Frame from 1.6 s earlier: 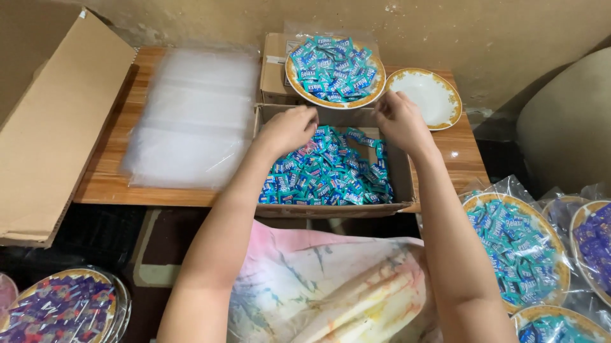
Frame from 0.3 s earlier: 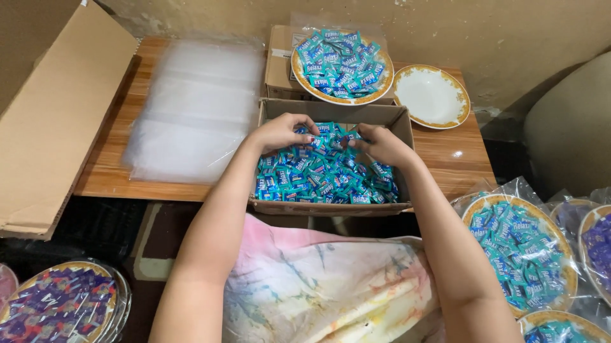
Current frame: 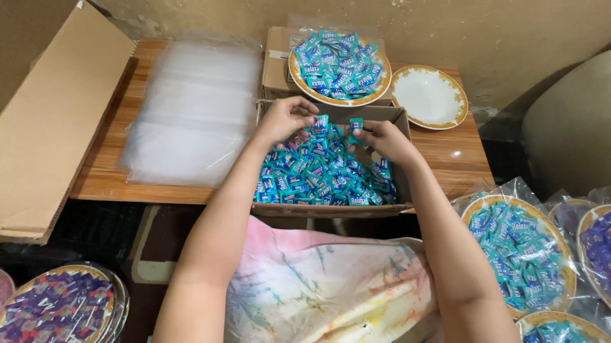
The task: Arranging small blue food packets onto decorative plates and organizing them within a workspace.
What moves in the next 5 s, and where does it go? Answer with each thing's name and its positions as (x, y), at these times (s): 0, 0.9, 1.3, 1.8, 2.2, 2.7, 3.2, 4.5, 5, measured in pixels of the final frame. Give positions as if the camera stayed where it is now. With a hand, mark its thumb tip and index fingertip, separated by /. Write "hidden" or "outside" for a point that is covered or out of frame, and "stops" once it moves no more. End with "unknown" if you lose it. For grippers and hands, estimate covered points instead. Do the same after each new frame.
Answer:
blue candy packet: (320, 123) (329, 88) (319, 87) (322, 87) (335, 92) (338, 93) hidden hidden hidden
blue candy packet: (355, 130) (357, 104) (358, 97) (369, 87) (368, 88) hidden hidden hidden hidden
left hand: (315, 124)/(316, 111) (332, 90)/(336, 83) (316, 79)/(317, 72) (317, 83)/(316, 83) (336, 102)/(336, 92) (338, 107)/(341, 95) (313, 74)/(310, 72) (300, 145)/(297, 143) (295, 160)/(295, 150)
right hand: (350, 133)/(349, 138) (361, 96)/(356, 97) (353, 96)/(354, 91) (382, 94)/(367, 80) (385, 86)/(383, 80) (358, 102)/(347, 92) (353, 99)/(351, 87) (353, 88)/(351, 88) (359, 96)/(353, 94)

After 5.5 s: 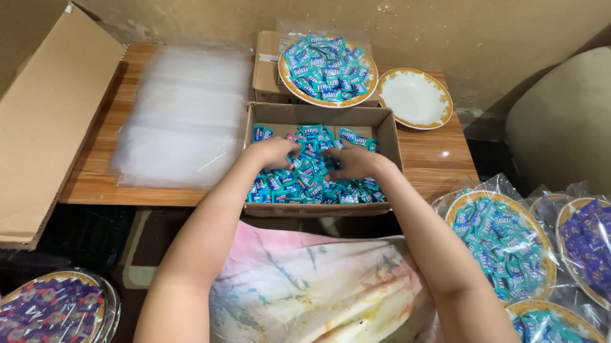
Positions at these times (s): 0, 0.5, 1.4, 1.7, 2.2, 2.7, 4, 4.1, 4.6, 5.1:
gold-rimmed plate of blue candies: (327, 71) (327, 71) (327, 71) (327, 71) (327, 71) (328, 70) (340, 79) (340, 78) (339, 72) (344, 67)
clear plastic bag: (322, 29) (322, 29) (322, 29) (322, 29) (322, 29) (322, 29) (340, 81) (340, 81) (343, 94) (338, 108)
blue candy packet: (292, 154) (285, 147) (316, 85) (316, 85) (302, 84) (302, 84) hidden hidden hidden hidden
blue candy packet: hidden (333, 157) (361, 91) (364, 83) (358, 90) (356, 85) hidden hidden hidden hidden
left hand: (292, 168)/(294, 160) (291, 140)/(289, 139) (312, 71)/(313, 75) (319, 90)/(314, 92) (293, 78)/(290, 74) (294, 73)/(293, 58) (318, 119)/(302, 103) (316, 115)/(300, 105) (294, 141)/(294, 139) (295, 134)/(282, 117)
right hand: (326, 178)/(322, 154) (331, 162)/(329, 160) (353, 91)/(353, 89) (364, 82)/(369, 72) (359, 100)/(352, 89) (352, 89)/(369, 80) (351, 103)/(362, 107) (358, 103)/(375, 101) (344, 95)/(368, 90) (330, 102)/(338, 89)

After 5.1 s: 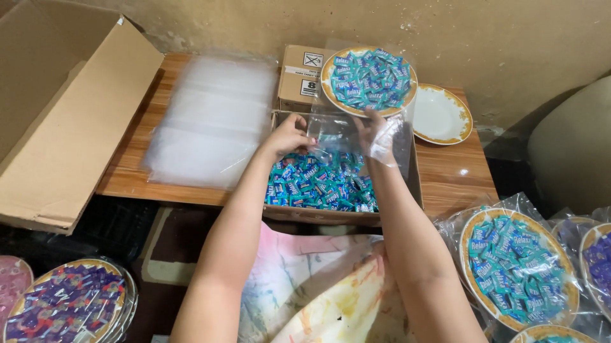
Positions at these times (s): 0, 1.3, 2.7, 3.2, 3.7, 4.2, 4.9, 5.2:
gold-rimmed plate of blue candies: (368, 81) (362, 81) (358, 93) (360, 93) (378, 108) (505, 184) outside outside
clear plastic bag: (361, 119) (346, 119) (354, 104) (355, 98) (375, 113) (502, 186) outside outside
left hand: (317, 141)/(306, 125) (317, 120)/(311, 106) (325, 123)/(308, 128) (352, 110)/(337, 113) (370, 137)/(357, 130) (467, 204)/(464, 187) outside/(599, 227) (597, 237)/(584, 206)
right hand: (353, 113)/(361, 101) (385, 129)/(362, 116) (400, 121)/(398, 130) (401, 121)/(399, 132) (474, 138)/(431, 144) (562, 220)/(558, 218) outside outside

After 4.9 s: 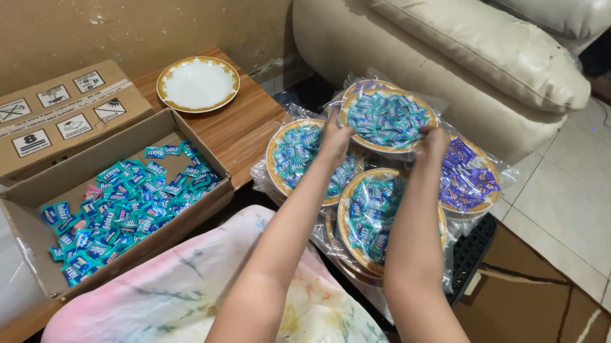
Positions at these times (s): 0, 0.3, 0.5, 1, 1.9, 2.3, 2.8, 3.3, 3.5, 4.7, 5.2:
empty gold-rimmed white plate: (198, 84) (198, 84) (198, 84) (192, 78) (194, 58) (129, 88) (92, 119) (84, 117) stops
clear plastic bag: hidden hidden hidden hidden hidden hidden outside outside outside outside (42, 119)
left hand: (363, 134)/(342, 109) (344, 118)/(329, 99) (278, 96)/(270, 80) (204, 96)/(188, 92) (175, 56)/(162, 61) (71, 85)/(57, 86) (4, 165)/outside (37, 246)/(14, 235) (27, 236)/(31, 230) (1, 161)/outside (91, 158)/(104, 154)
right hand: (417, 129)/(432, 122) (431, 127)/(448, 110) (412, 100)/(421, 87) (233, 85)/(239, 83) (217, 69)/(229, 66) (174, 91)/(176, 80) (147, 97)/(158, 107) (139, 106)/(142, 116) (134, 116)/(137, 127) (50, 116)/(39, 106) (122, 107)/(114, 90)

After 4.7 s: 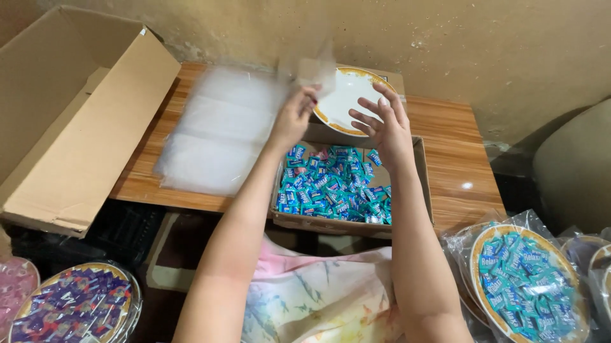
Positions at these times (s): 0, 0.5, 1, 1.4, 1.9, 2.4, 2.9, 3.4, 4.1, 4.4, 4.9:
empty gold-rimmed white plate: (351, 100) (351, 100) (351, 100) (351, 100) (351, 100) (351, 100) (351, 100) (356, 101) (385, 117) (367, 136) (371, 134)
clear plastic bag: (307, 65) (360, 94) (360, 103) (361, 103) (359, 97) (401, 95) (322, 87) (267, 92) (305, 83) (328, 88) (314, 83)
left hand: (316, 103)/(317, 100) (348, 132)/(357, 135) (338, 120)/(353, 126) (330, 111)/(337, 121) (289, 90)/(290, 89) (328, 101)/(330, 98) (339, 106)/(330, 83) (276, 94)/(269, 86) (293, 89)/(282, 77) (309, 90)/(302, 74) (319, 99)/(315, 86)
right hand: (381, 101)/(374, 88) (396, 113)/(401, 98) (405, 114)/(406, 105) (416, 112)/(417, 104) (396, 124)/(391, 107) (416, 120)/(444, 109) (349, 121)/(349, 98) (393, 113)/(405, 113) (420, 133)/(422, 126) (406, 138)/(398, 135) (410, 137)/(398, 134)

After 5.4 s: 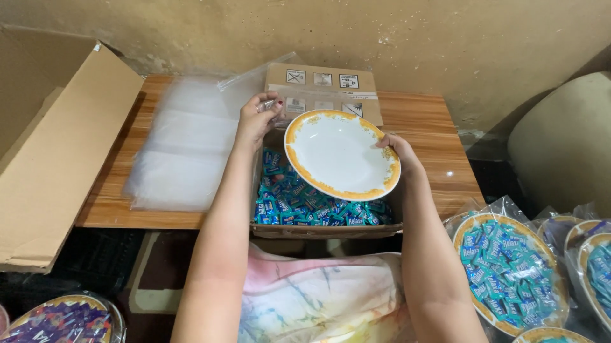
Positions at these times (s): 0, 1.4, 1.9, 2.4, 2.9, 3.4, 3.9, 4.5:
empty gold-rimmed white plate: (342, 154) (328, 138) (329, 119) (328, 106) stops
clear plastic bag: (272, 91) (274, 86) (312, 75) (319, 73) stops
blue candy packet: hidden hidden hidden hidden hidden hidden (311, 173) (312, 126)
left hand: (284, 103)/(276, 94) (286, 128)/(282, 106) (288, 95)/(256, 85) (286, 132)/(287, 132) (318, 197)/(320, 180) (310, 175)/(316, 178) (304, 183)/(310, 180) (311, 131)/(314, 126)
right hand: (377, 143)/(367, 140) (366, 150)/(374, 117) (361, 139)/(379, 110) (374, 129)/(367, 132) (324, 193)/(325, 177) (345, 175)/(341, 175) (352, 179)/(347, 167) (349, 159)/(349, 149)

